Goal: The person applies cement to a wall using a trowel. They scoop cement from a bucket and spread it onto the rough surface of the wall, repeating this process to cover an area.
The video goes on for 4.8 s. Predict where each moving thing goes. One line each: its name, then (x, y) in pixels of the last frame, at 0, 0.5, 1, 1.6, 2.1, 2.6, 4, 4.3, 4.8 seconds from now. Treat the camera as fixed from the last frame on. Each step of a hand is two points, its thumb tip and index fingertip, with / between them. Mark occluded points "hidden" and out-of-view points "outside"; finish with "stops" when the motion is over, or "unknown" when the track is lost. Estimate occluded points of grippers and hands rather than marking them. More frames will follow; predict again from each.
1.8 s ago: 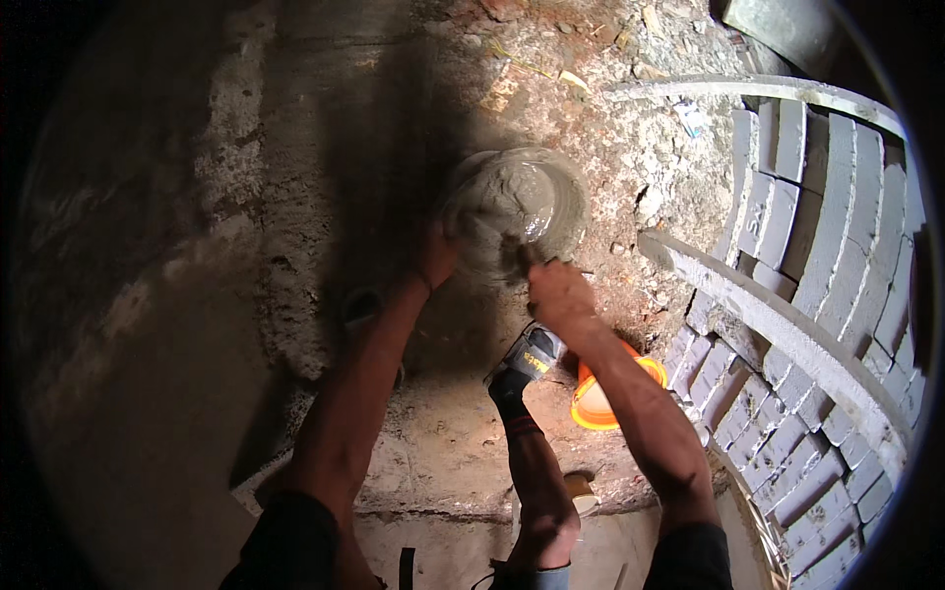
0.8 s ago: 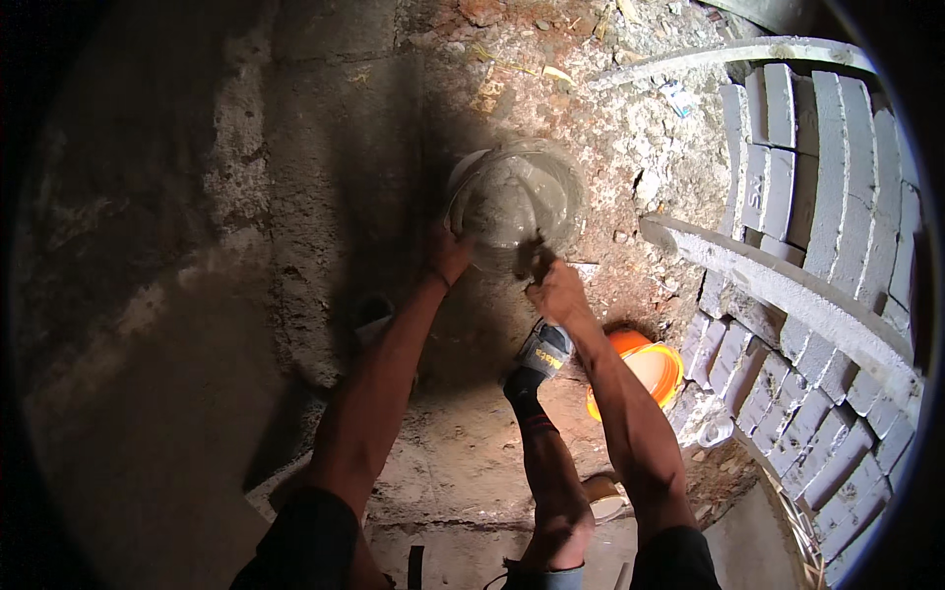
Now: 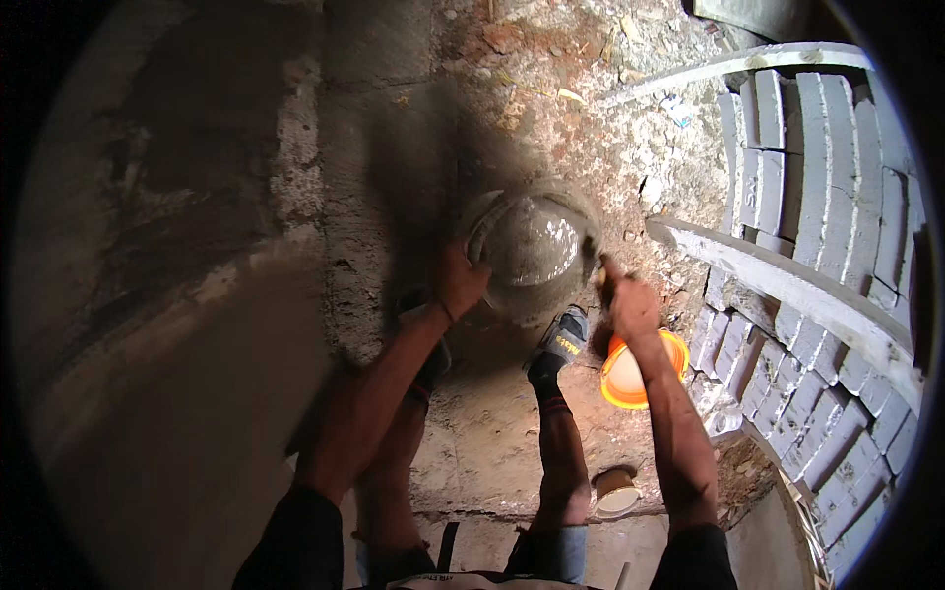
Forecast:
white cement bucket: (530, 246) (451, 321) (400, 358) (354, 403) (345, 435) (389, 461) (363, 454) (331, 484) (355, 432)
trowel with yellow wooden handle: (595, 257) (506, 351) (657, 376) (190, 444) (432, 432) (415, 483) (465, 491) (394, 503) (391, 498)
left hand: (483, 264)/(478, 235) (405, 375)/(390, 338) (366, 428)/(344, 397) (330, 446)/(325, 428) (315, 472)/(284, 432) (345, 499)/(323, 464) (333, 487)/(308, 455) (303, 501)/(267, 463) (310, 469)/(278, 425)
right hand: (595, 290)/(599, 263) (530, 414)/(526, 370) (610, 510)/(634, 441) (262, 517)/(228, 491) (479, 476)/(471, 429) (464, 524)/(450, 492) (486, 559)/(498, 526) (422, 533)/(417, 491) (435, 553)/(423, 521)

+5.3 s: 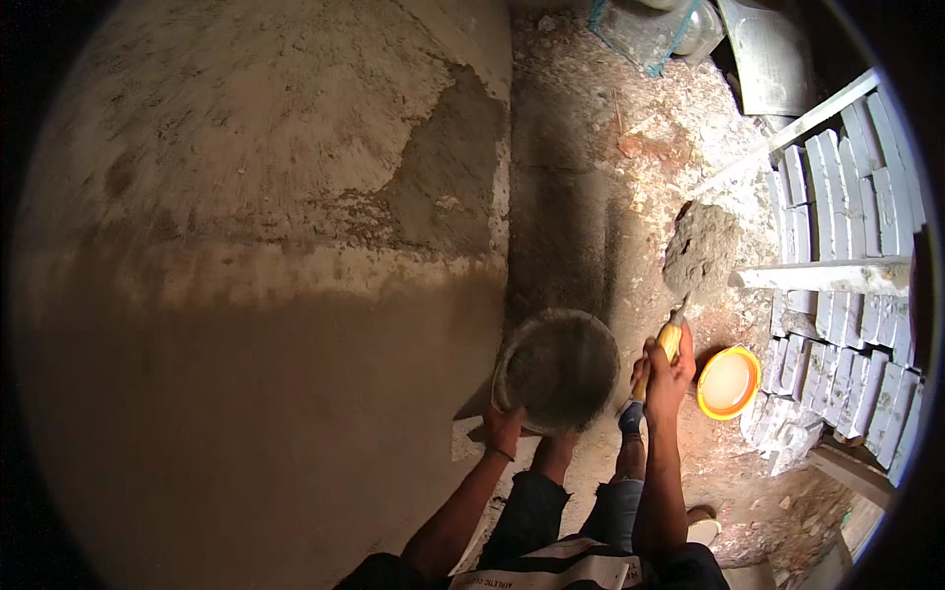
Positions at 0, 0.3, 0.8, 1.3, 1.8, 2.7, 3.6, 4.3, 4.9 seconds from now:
white cement bucket: (557, 370) (589, 380) (562, 363) (598, 356) (589, 386) (625, 398) (605, 406) (628, 400) (586, 357)
trowel with yellow wooden handle: (687, 295) (543, 266) (610, 345) (504, 240) (444, 229) (344, 342) (433, 268) (737, 266) (666, 371)
left hand: (521, 409)/(511, 400) (549, 413)/(537, 396) (530, 390)/(512, 377) (568, 399)/(554, 380) (569, 427)/(559, 410) (593, 423)/(581, 401) (580, 433)/(571, 413) (590, 424)/(585, 403) (552, 379)/(538, 352)
right hand: (653, 343)/(680, 315) (531, 275)/(537, 278) (599, 394)/(617, 355) (491, 257)/(497, 256) (434, 263)/(439, 250) (386, 391)/(392, 356) (407, 323)/(423, 301) (658, 286)/(674, 279) (678, 425)/(685, 393)

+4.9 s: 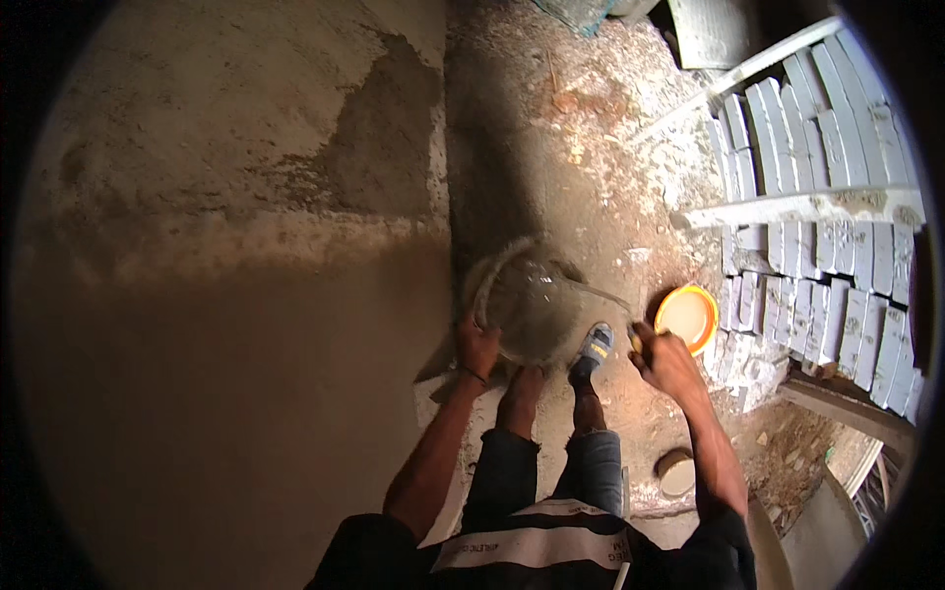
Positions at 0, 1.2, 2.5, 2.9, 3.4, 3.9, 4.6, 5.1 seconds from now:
white cement bucket: (529, 302) (520, 307) (527, 296) (536, 299) (563, 357) (506, 329) (507, 299) (509, 300)
trowel with yellow wooden handle: (611, 304) (713, 170) (530, 337) (617, 322) (546, 201) (571, 260) (512, 337) (674, 247)
left hand: (498, 328)/(480, 303) (488, 340)/(475, 325) (488, 326)/(465, 294) (505, 341)/(496, 328) (511, 390)/(499, 378) (481, 359)/(458, 338) (467, 327)/(450, 298) (482, 349)/(463, 334)
right hand: (632, 356)/(634, 324) (663, 193)/(686, 185) (560, 356)/(551, 344) (632, 368)/(623, 352) (477, 264)/(494, 253) (573, 333)/(584, 295) (535, 368)/(527, 361) (645, 300)/(650, 286)

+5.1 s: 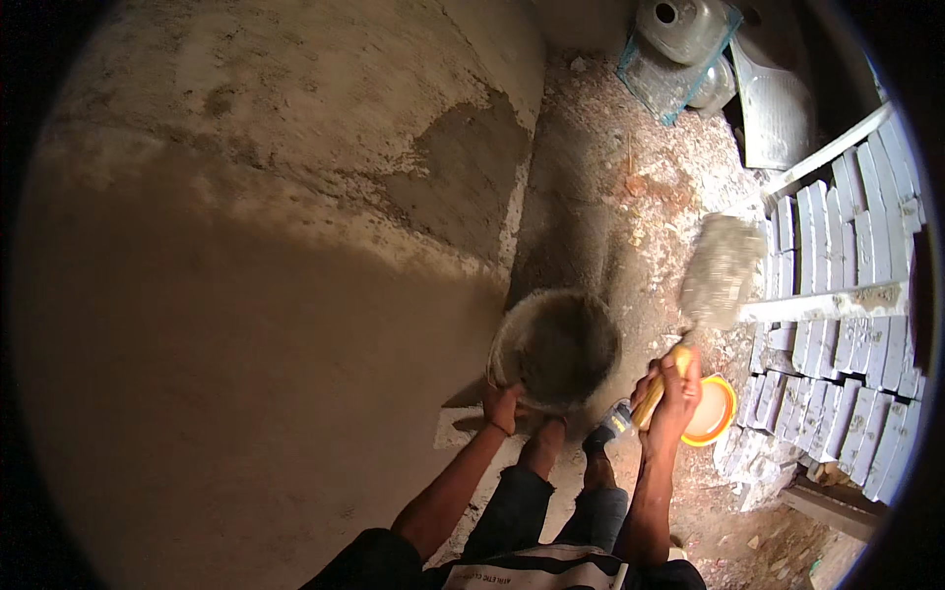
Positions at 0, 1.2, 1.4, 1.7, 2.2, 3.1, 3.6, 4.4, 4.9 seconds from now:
white cement bucket: (554, 350) (559, 397) (562, 401) (555, 394) (551, 401) (580, 393) (558, 408) stops
trowel with yellow wooden handle: (698, 317) (435, 258) (424, 262) (378, 238) (597, 268) (500, 263) (355, 230) (432, 354) (402, 283)
left hand: (520, 386)/(506, 370) (524, 436)/(519, 419) (527, 439)/(522, 422) (528, 443)/(524, 427) (521, 422)/(514, 406) (537, 420)/(528, 413) (525, 433)/(519, 425) (529, 433)/(521, 424) (527, 447)/(517, 432)
right hand: (667, 358)/(674, 349) (417, 289)/(420, 280) (406, 292)/(409, 285) (362, 280)/(367, 268) (568, 309)/(561, 306) (479, 289)/(483, 285) (357, 276)/(353, 266) (430, 397)/(438, 367) (364, 318)/(377, 309)

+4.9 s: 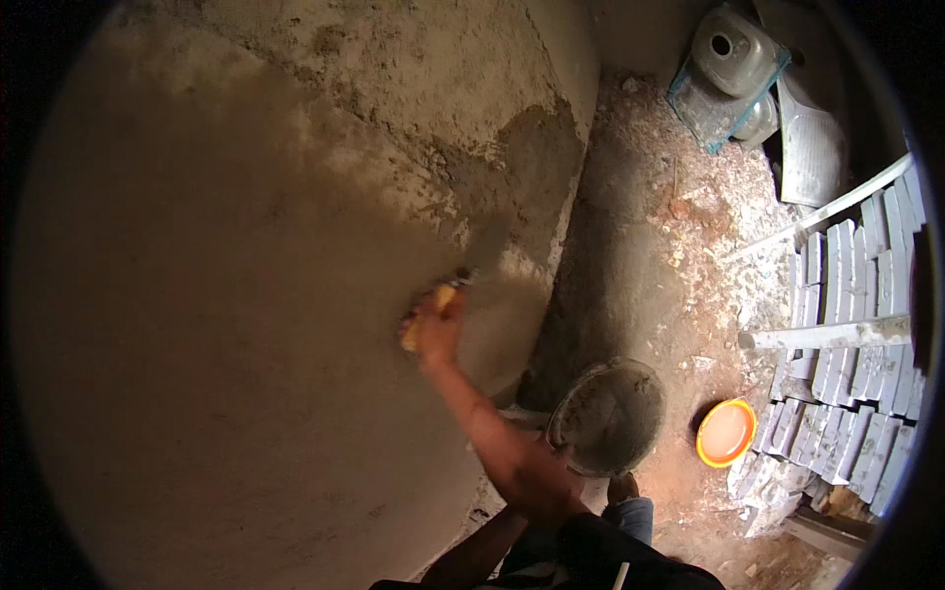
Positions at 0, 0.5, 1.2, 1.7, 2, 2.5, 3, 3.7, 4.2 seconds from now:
white cement bucket: (607, 417) (593, 410) (610, 361) (631, 333) (656, 350) (671, 349) (651, 345) (564, 400) (585, 349)
trowel with yellow wooden handle: (470, 267) (514, 224) (661, 377) (637, 358) (675, 346) (657, 382) (657, 375) (612, 210) (663, 346)
left hand: (571, 449)/(560, 433) (546, 440)/(536, 432) (575, 379)/(565, 355) (584, 331)/(587, 301) (609, 337)/(617, 300) (636, 343)/(651, 303) (602, 346)/(606, 310) (536, 415)/(524, 397) (546, 371)/(532, 344)
right hand: (426, 298)/(438, 291) (563, 276)/(508, 237) (652, 422)/(667, 378) (654, 409)/(653, 372) (670, 389)/(677, 354) (662, 415)/(659, 398) (668, 409)/(654, 398) (612, 284)/(641, 267) (671, 409)/(678, 372)

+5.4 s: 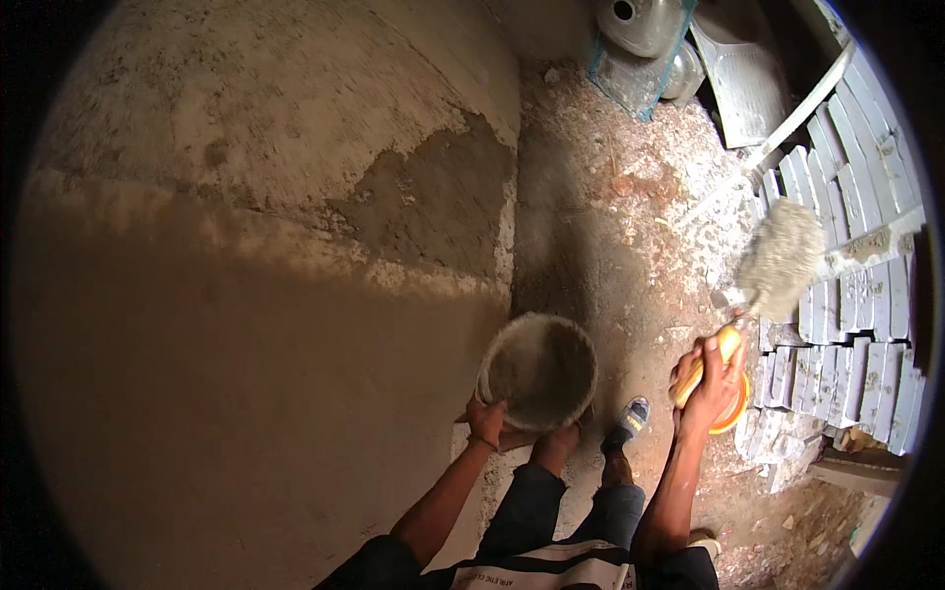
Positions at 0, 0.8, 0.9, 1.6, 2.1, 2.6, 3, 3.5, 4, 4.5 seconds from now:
white cement bucket: (537, 372) (516, 364) (532, 347) (530, 346) (534, 351) (535, 404) (509, 385) (528, 414) (520, 404) (542, 406)
trowel with yellow wooden handle: (754, 301) (559, 287) (608, 307) (526, 376) (637, 347) (505, 261) (479, 291) (448, 225) (398, 280) (388, 284)
left hand: (502, 403)/(489, 389) (485, 393)/(474, 382) (492, 382)/(482, 372) (484, 378)/(481, 339) (505, 391)/(485, 377) (508, 429)/(496, 418) (490, 420)/(477, 407) (505, 443)/(491, 425) (499, 444)/(489, 434) (510, 439)/(502, 433)
right hand: (708, 339)/(726, 320) (531, 349)/(552, 322) (587, 369)/(599, 339) (547, 396)/(530, 388) (642, 398)/(636, 376) (489, 309)/(501, 300) (462, 312)/(470, 302) (434, 259)/(452, 235) (380, 329)/(402, 299) (420, 332)/(397, 310)

